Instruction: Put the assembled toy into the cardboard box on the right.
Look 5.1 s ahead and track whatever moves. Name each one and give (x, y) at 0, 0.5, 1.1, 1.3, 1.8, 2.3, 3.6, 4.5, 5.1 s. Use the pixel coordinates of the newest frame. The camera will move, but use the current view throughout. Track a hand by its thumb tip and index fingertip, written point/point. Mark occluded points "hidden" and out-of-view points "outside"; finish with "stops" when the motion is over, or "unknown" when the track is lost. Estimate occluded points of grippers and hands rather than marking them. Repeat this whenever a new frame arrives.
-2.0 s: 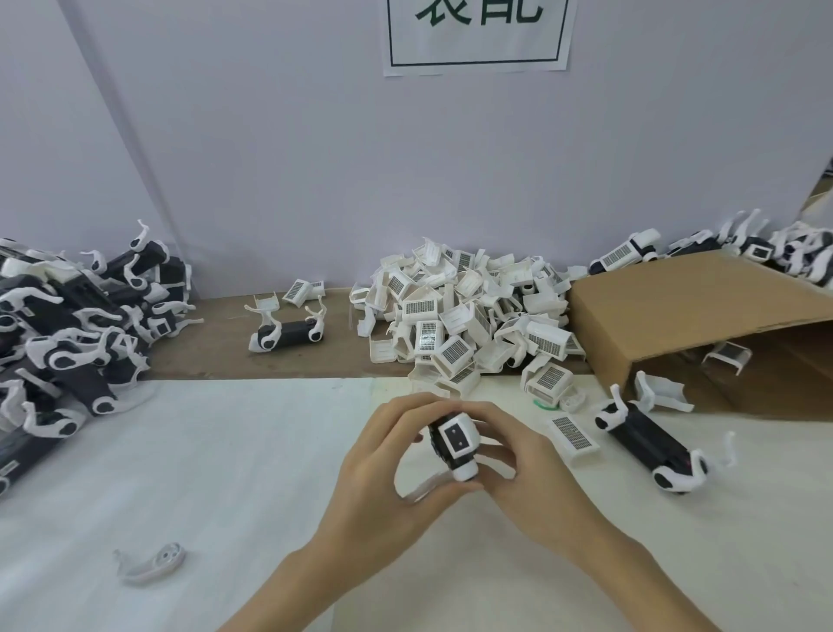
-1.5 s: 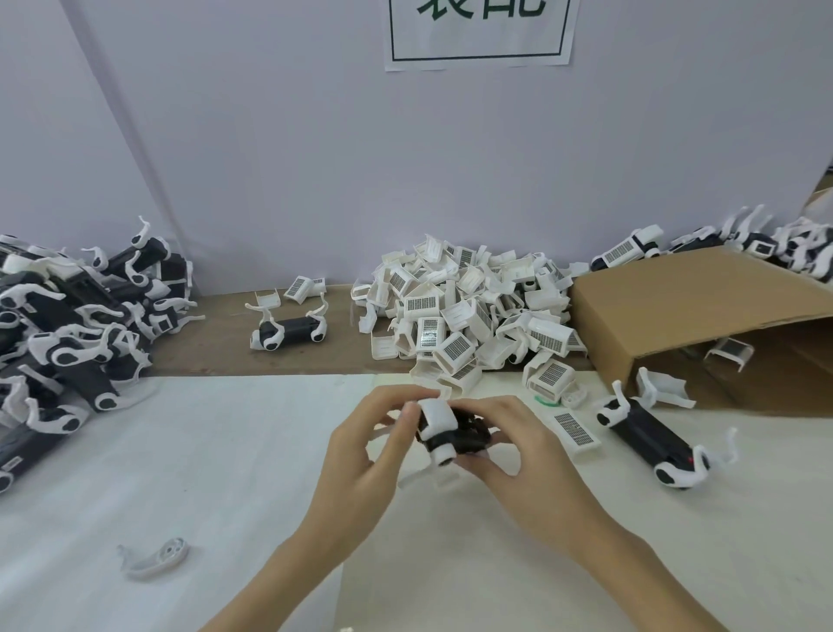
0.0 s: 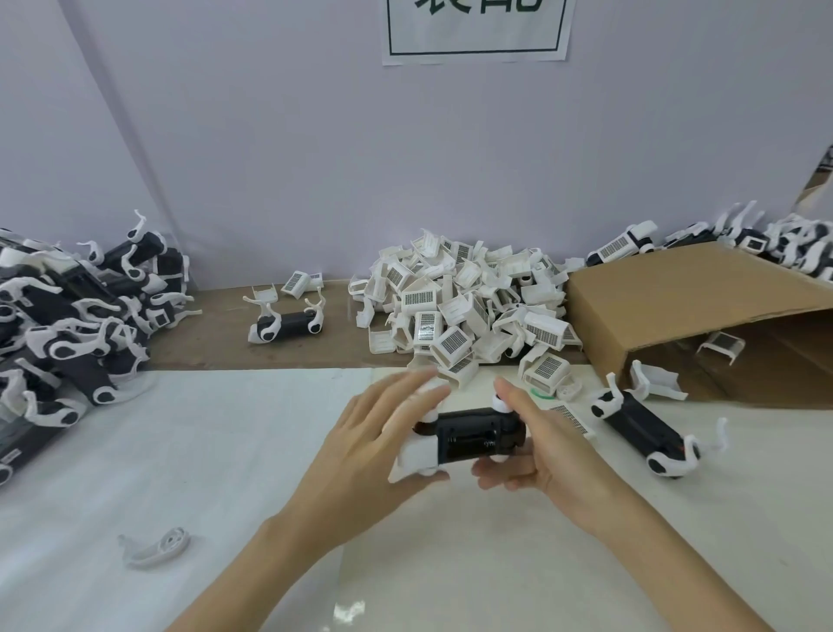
black and white toy robot dog: (463, 437) (438, 405) (454, 420) (451, 416) (445, 401) (414, 419) (440, 440) (449, 458) (427, 418)
white cover with grid pattern: (452, 344) (452, 344) (452, 344) (452, 344) (452, 344) (452, 344) (472, 376) (462, 372) (505, 384)
left hand: (453, 471)/(441, 382) (425, 425)/(425, 407) (459, 433)/(445, 387) (448, 429)/(438, 388) (377, 376)/(417, 390) (423, 437)/(402, 393) (435, 457)/(433, 395) (438, 431)/(408, 365) (432, 441)/(392, 378)
right hand: (495, 379)/(469, 429) (471, 414)/(461, 393) (474, 428)/(439, 423) (477, 421)/(442, 413) (482, 415)/(468, 387) (464, 404)/(452, 389) (460, 380)/(479, 351) (465, 349)/(457, 341) (524, 356)/(499, 358)

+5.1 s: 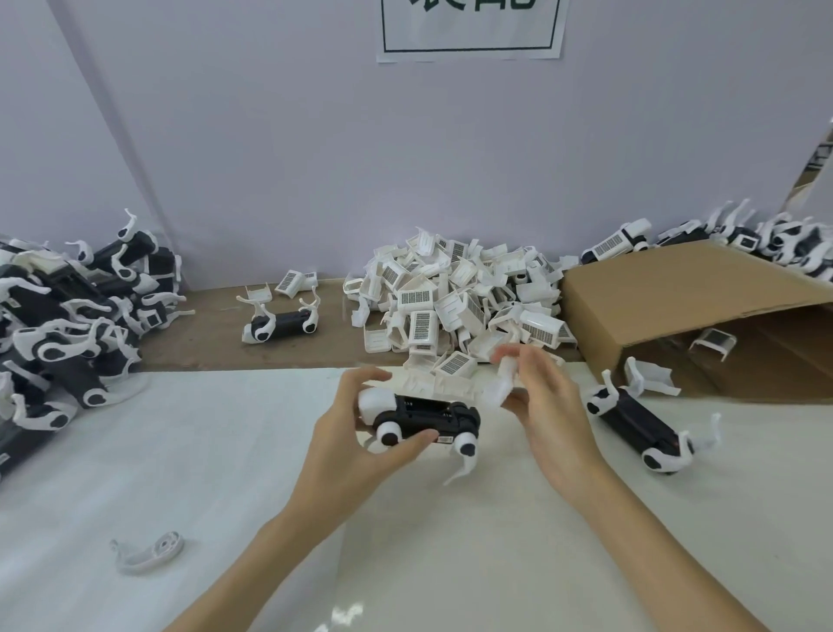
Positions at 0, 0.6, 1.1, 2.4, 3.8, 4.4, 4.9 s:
white cover with grid pattern: (502, 382) (437, 406) (439, 412) (431, 426) (429, 428) (424, 434) (428, 439)
left hand: (430, 440)/(390, 377) (431, 443)/(399, 390) (436, 449)/(407, 392) (424, 450)/(401, 391) (412, 422)/(417, 393) (408, 423)/(412, 395) (416, 434)/(414, 407)
right hand: (521, 353)/(496, 356) (437, 411)/(442, 388) (442, 415)/(436, 399) (438, 414)/(413, 395) (436, 430)/(435, 400) (430, 448)/(430, 405) (429, 444)/(429, 413)

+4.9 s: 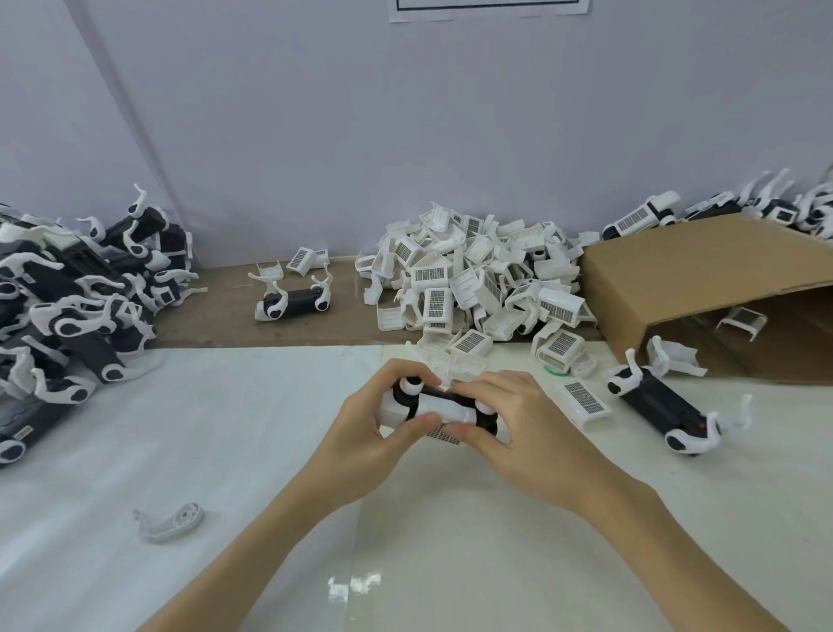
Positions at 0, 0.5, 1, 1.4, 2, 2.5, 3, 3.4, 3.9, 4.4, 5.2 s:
black and white toy robot dog: (440, 405) (462, 418) (442, 407) (442, 410) (447, 396) (459, 403) (435, 396) (440, 384) (449, 393) (447, 391) (467, 350)
white cover with grid pattern: (445, 417) (467, 403) (443, 392) (448, 398) (462, 382) (470, 391) (441, 399) (449, 388) (462, 385) (461, 384) (466, 375)
left hand: (432, 412)/(430, 385) (460, 452)/(458, 377) (435, 417)/(438, 386) (443, 418)/(443, 389) (439, 413)/(432, 366) (423, 422)/(436, 364) (436, 398)/(417, 379) (440, 396)/(413, 364) (467, 414)/(414, 370) (434, 378)/(411, 364) (355, 346)/(384, 341)
right hand: (446, 422)/(445, 391) (487, 376)/(469, 394) (445, 424)/(437, 381) (441, 428)/(439, 382) (444, 417)/(448, 388) (485, 372)/(453, 408) (442, 428)/(456, 387) (455, 402)/(458, 376) (456, 420)/(441, 369) (454, 416)/(443, 366) (510, 331)/(487, 362)

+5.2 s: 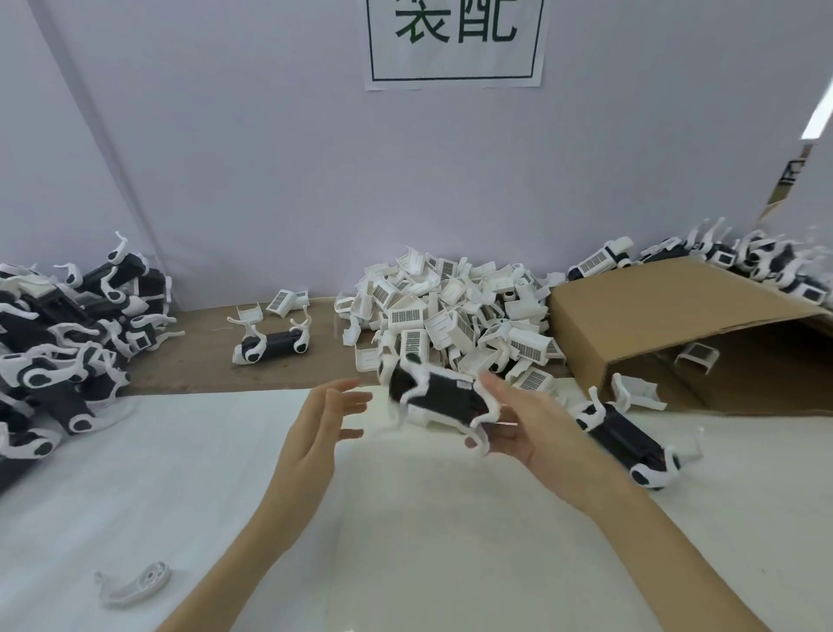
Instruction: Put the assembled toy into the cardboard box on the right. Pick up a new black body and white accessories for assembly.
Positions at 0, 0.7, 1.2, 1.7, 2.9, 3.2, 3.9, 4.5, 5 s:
black and white toy robot dog: (440, 392) (743, 254) stops
white cover with grid pattern: (440, 416) (743, 251) stops
black and white toy robot dog: (272, 344) (279, 340) (302, 350) (415, 424) (441, 453) (401, 411) (414, 440) (410, 443) (398, 427)
left hand: (330, 392)/(360, 385) (317, 357)/(299, 328) (277, 368)/(280, 353) (386, 440)/(401, 398) (425, 494)/(410, 408) (386, 425)/(387, 410) (403, 424)/(402, 425) (377, 411)/(400, 437) (399, 462)/(383, 398)
right hand: (478, 374)/(459, 403) (509, 370)/(477, 368) (491, 386)/(469, 385) (437, 443)/(446, 400) (469, 390)/(442, 447) (447, 416)/(431, 400) (431, 457)/(407, 414) (445, 406)/(426, 451) (441, 452)/(429, 395)

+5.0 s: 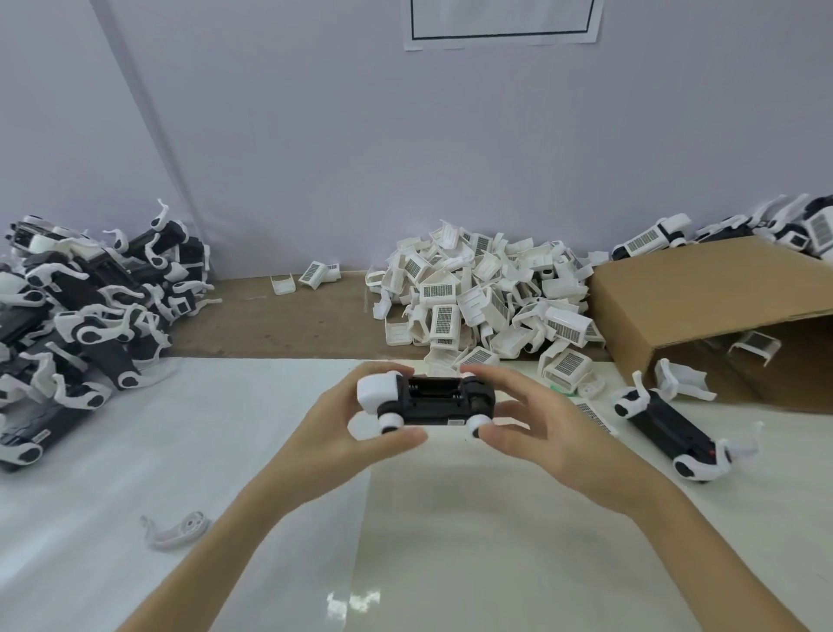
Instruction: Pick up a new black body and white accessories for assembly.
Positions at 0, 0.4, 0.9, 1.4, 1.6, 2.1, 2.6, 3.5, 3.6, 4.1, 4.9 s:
black and white toy robot dog: (429, 400) (449, 427) (446, 406) (480, 409) (471, 431) (432, 386) (369, 371) (441, 415) (443, 416) (444, 420) (447, 435)
white cover with grid pattern: hidden hidden hidden hidden hidden hidden (482, 388) (511, 386) (508, 387) (486, 380) (459, 424)
left hand: (428, 435)/(413, 371) (440, 457)/(444, 389) (437, 401)/(399, 340) (452, 477)/(445, 365) (449, 458)/(441, 379) (403, 388)/(412, 381) (347, 356)/(356, 371) (417, 399)/(417, 414) (419, 401)/(417, 416) (421, 402)/(421, 414) (428, 426)/(436, 403)
right hand: (472, 429)/(461, 370) (496, 371)/(456, 411) (492, 380)/(479, 346) (513, 366)/(492, 402) (505, 375)/(484, 437) (471, 405)/(464, 387) (486, 407)/(478, 369) (538, 363)/(517, 343) (527, 360)/(504, 352) (491, 393)/(483, 367) (455, 435)/(459, 424)

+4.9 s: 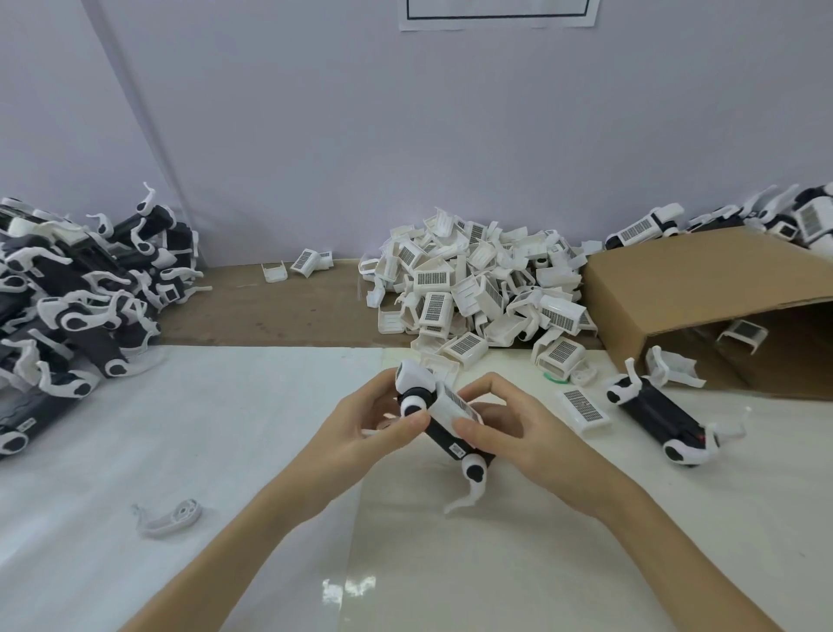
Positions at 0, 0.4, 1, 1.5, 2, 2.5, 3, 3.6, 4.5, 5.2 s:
black and white toy robot dog: (442, 421) (427, 420) (435, 421) (435, 417) (443, 424) (434, 418) (445, 419) (426, 416) (424, 407) (438, 382)
white cover with grid pattern: (454, 410) (435, 422) (440, 430) (440, 422) (446, 418) (439, 406) (453, 416) (443, 417) (431, 384) (443, 367)
left hand: (424, 413)/(432, 390) (426, 412)/(414, 388) (429, 422)/(418, 395) (433, 419)/(426, 369) (440, 453)/(435, 374) (430, 411)/(419, 401) (442, 444)/(435, 378) (426, 395)/(419, 377) (480, 431)/(404, 404) (416, 374)/(424, 395)
right hand: (451, 421)/(454, 410) (423, 452)/(427, 392) (442, 432)/(437, 406) (432, 448)/(433, 398) (457, 415)/(455, 392) (442, 441)/(431, 387) (460, 415)/(449, 418) (423, 452)/(432, 388) (461, 428)/(444, 386) (471, 373)/(453, 380)

